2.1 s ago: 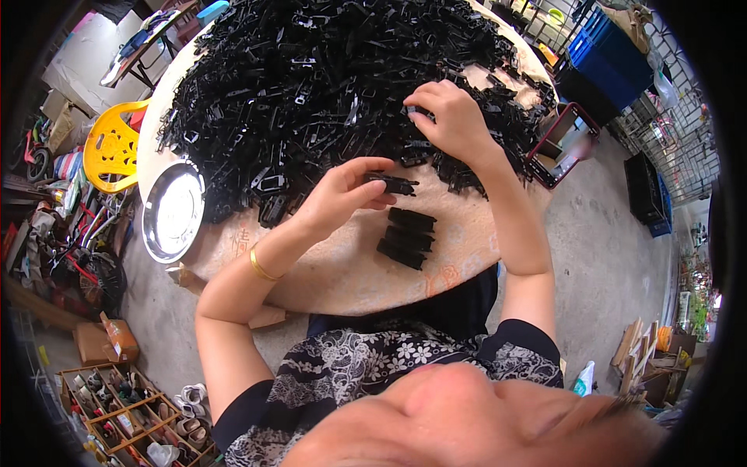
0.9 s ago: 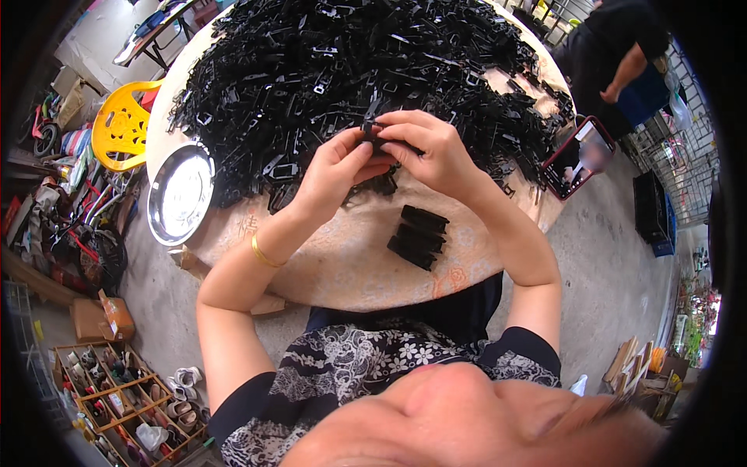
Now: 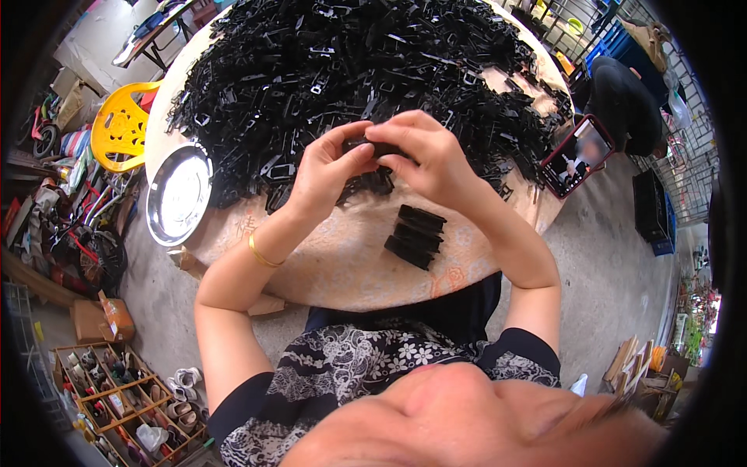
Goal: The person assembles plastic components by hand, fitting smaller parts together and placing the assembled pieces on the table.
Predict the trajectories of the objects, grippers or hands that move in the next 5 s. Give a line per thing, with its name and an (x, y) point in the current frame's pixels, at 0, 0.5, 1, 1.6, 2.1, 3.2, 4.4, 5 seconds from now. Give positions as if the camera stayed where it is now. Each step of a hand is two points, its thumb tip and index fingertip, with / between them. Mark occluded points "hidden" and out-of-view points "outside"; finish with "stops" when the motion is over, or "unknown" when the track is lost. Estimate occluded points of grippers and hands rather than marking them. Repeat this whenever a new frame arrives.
black plastic clip assembly: (376, 148) (397, 153) (431, 232) (440, 241) stops
black plastic clip assembly: hidden hidden hidden (351, 129) (368, 157) (371, 143) (377, 133) (387, 146)
left hand: (369, 145)/(371, 122) (383, 160)/(389, 130) (413, 224)/(426, 206) (352, 126)/(366, 126) (373, 154)/(377, 143) (356, 135)/(374, 126) (352, 130)/(368, 121) (366, 143)/(373, 125)
right hand: (386, 158)/(377, 130) (419, 113)/(402, 115) (432, 125)/(419, 116) (382, 165)/(373, 153) (401, 118)/(390, 106) (390, 147)/(386, 138) (412, 136)/(411, 109) (381, 162)/(377, 135)

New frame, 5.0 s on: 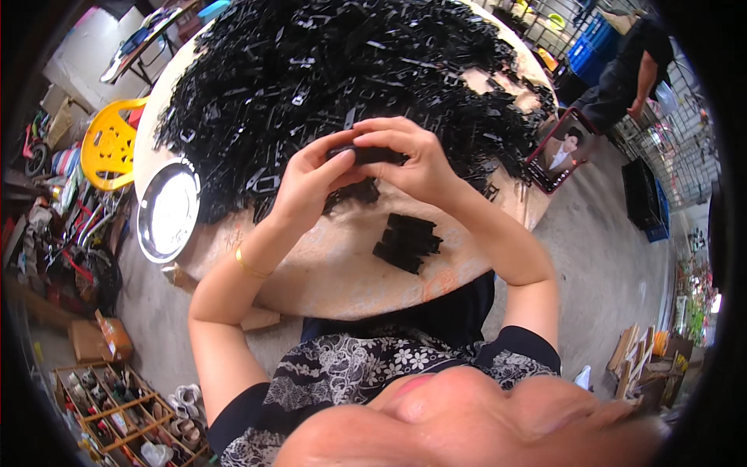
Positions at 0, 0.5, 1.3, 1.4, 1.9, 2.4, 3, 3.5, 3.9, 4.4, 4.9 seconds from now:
black plastic clip assembly: (371, 153) (352, 151) (419, 231) (420, 231) (413, 233) stops
black plastic clip assembly: hidden hidden hidden hidden hidden hidden hidden (340, 121) (339, 134) (346, 126) (344, 137)
left hand: (349, 151)/(357, 133) (346, 152)/(350, 122) (396, 244)/(416, 224) (396, 247)/(416, 227) (406, 226)/(416, 202) (389, 186)/(391, 171) (325, 125)/(326, 111) (331, 128)/(339, 114) (334, 134)/(338, 120) (328, 131)/(334, 115) (341, 141)/(347, 123)
right hand: (366, 169)/(360, 143) (374, 157)/(361, 144) (360, 172)/(358, 147) (356, 177)/(355, 147) (400, 101)/(394, 92) (377, 113)/(366, 102) (349, 119)/(338, 99) (349, 127)/(346, 100) (464, 100)/(460, 91) (414, 91)/(413, 89) (359, 139)/(366, 127)

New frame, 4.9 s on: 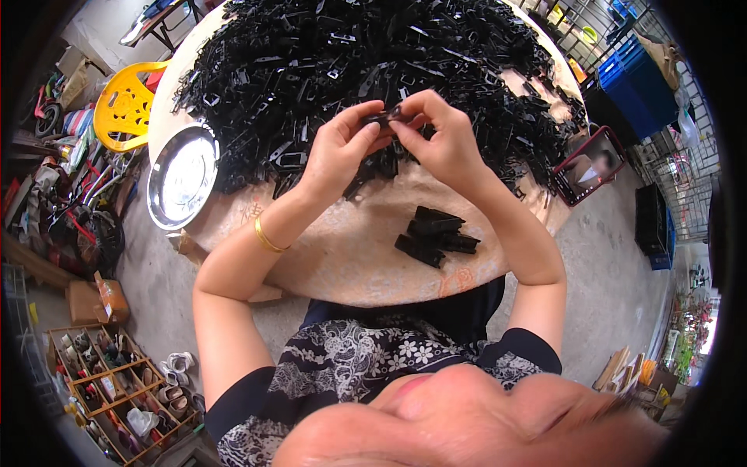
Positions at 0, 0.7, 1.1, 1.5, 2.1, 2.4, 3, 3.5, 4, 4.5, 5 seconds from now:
black plastic clip assembly: (379, 119) (386, 122) (386, 125) (376, 129) (423, 170) (417, 167) (401, 142) (401, 142) (404, 135) (409, 139) (402, 136)
left hand: (376, 123)/(382, 105) (373, 122)/(380, 104) (375, 127)/(380, 109) (381, 133)/(383, 110) (410, 168)/(422, 145) (406, 164)/(418, 147) (390, 142)/(402, 129) (386, 137)/(399, 127) (382, 134)/(396, 120) (390, 139)/(393, 123) (390, 140)/(384, 118)
right hand: (395, 123)/(403, 112) (412, 136)/(403, 111) (410, 136)/(400, 118) (401, 145)/(395, 130) (520, 84)/(520, 85) (489, 123)/(498, 113) (420, 145)/(406, 124) (409, 151)/(401, 116) (404, 146)/(415, 115) (403, 157)/(407, 125) (401, 158)/(400, 125)

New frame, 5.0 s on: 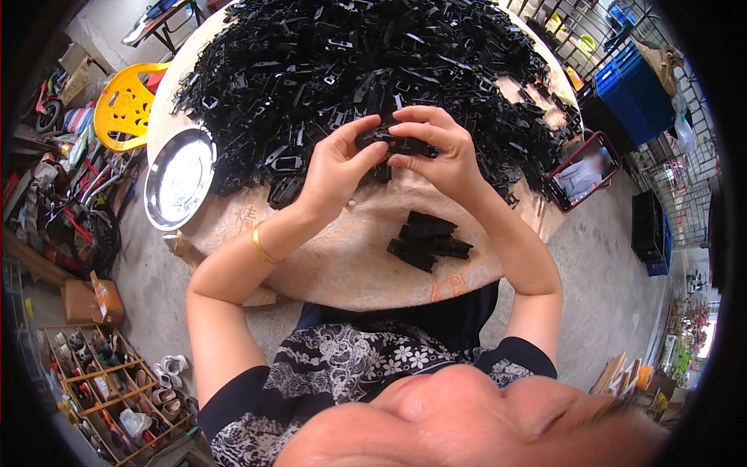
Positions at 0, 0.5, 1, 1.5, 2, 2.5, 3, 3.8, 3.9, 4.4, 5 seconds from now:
black plastic clip assembly: (394, 141) (392, 141) (393, 143) (452, 288) hidden hidden hidden hidden hidden hidden hidden
left hand: (383, 145)/(377, 123) (382, 150)/(374, 121) (389, 153)/(396, 121) (416, 234)/(441, 200) (122, 463)/(106, 23) outside/(125, 5) (530, 173)/outside (461, 387)/(538, 201) (408, 425)/(504, 276) (353, 215)/(378, 173) (369, 97)/(355, 87)
right hand: (393, 163)/(393, 130) (394, 159)/(391, 132) (418, 145)/(407, 132) (447, 128)/(456, 121) (441, 120)/(445, 117) (443, 118)/(447, 115) (448, 122)/(452, 118) (443, 123)/(447, 118) (444, 124)/(448, 119) (454, 102)/(454, 96) (438, 109)/(434, 100)

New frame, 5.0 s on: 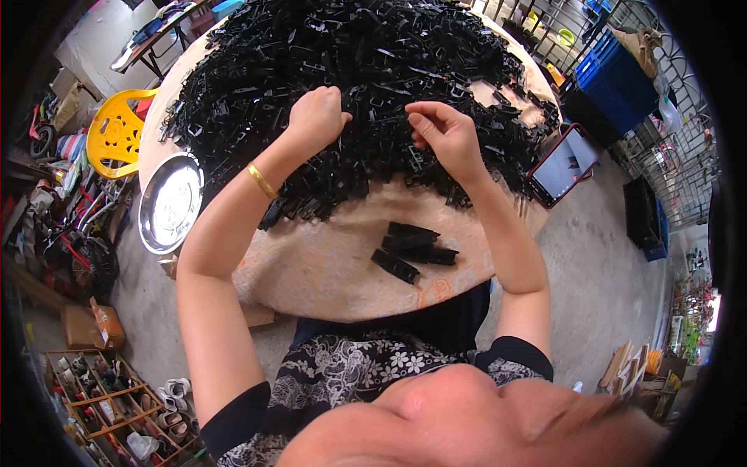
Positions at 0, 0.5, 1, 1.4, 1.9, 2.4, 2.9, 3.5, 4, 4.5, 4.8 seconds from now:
black plastic clip assembly: hidden (377, 138) (366, 140) (362, 137) (377, 150) (382, 155) (371, 141) (356, 145) (360, 143) (424, 277) (424, 277)
left hand: (345, 115)/(332, 105) (370, 139)/(378, 130) (366, 146)/(369, 126) (369, 148)/(366, 123) (366, 148)/(369, 135) (359, 147)/(368, 137) (356, 144)/(365, 131) (364, 155)/(359, 134) (366, 150)/(370, 122) (394, 208)/(400, 195) (371, 146)/(379, 130)
right hand: (410, 121)/(406, 111) (393, 144)/(392, 123) (385, 150)/(386, 130) (383, 152)/(377, 135) (494, 143)/(498, 143) (480, 138)/(486, 129) (389, 143)/(392, 129) (378, 149)/(383, 138) (397, 140)/(387, 136) (393, 158)/(385, 145) (392, 149)/(387, 130)

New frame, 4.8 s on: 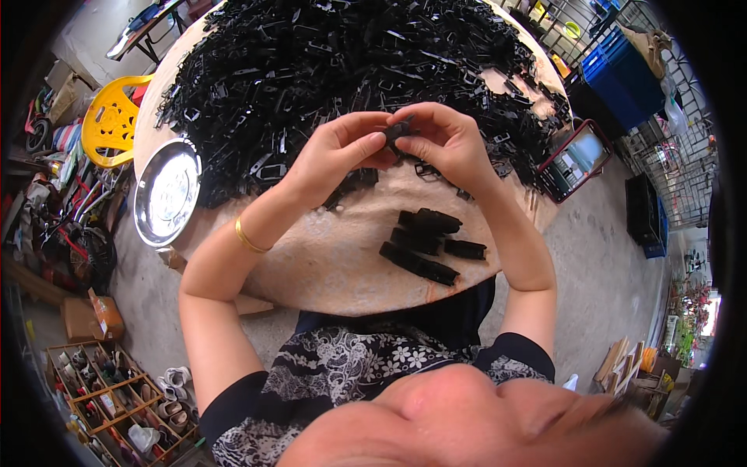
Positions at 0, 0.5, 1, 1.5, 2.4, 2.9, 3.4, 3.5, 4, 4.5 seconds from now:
black plastic clip assembly: (397, 132) (379, 128) (377, 127) (394, 162) (381, 149) (375, 135) (391, 143) (392, 146) (391, 147) (375, 136)
left hand: (382, 132)/(389, 116) (367, 128)/(373, 118) (362, 122)/(366, 113) (377, 146)/(388, 139) (375, 141)/(383, 132) (372, 134)/(376, 116) (364, 130)/(378, 124) (364, 133)/(379, 128) (371, 136)/(393, 132) (368, 132)/(374, 112)
right hand: (404, 136)/(399, 116) (414, 150)/(411, 131) (405, 168)/(405, 151) (412, 126)/(411, 107) (400, 146)/(391, 136) (396, 150)/(390, 138) (447, 155)/(433, 141) (441, 142)/(430, 132) (405, 142)/(391, 129) (405, 141)/(392, 123)

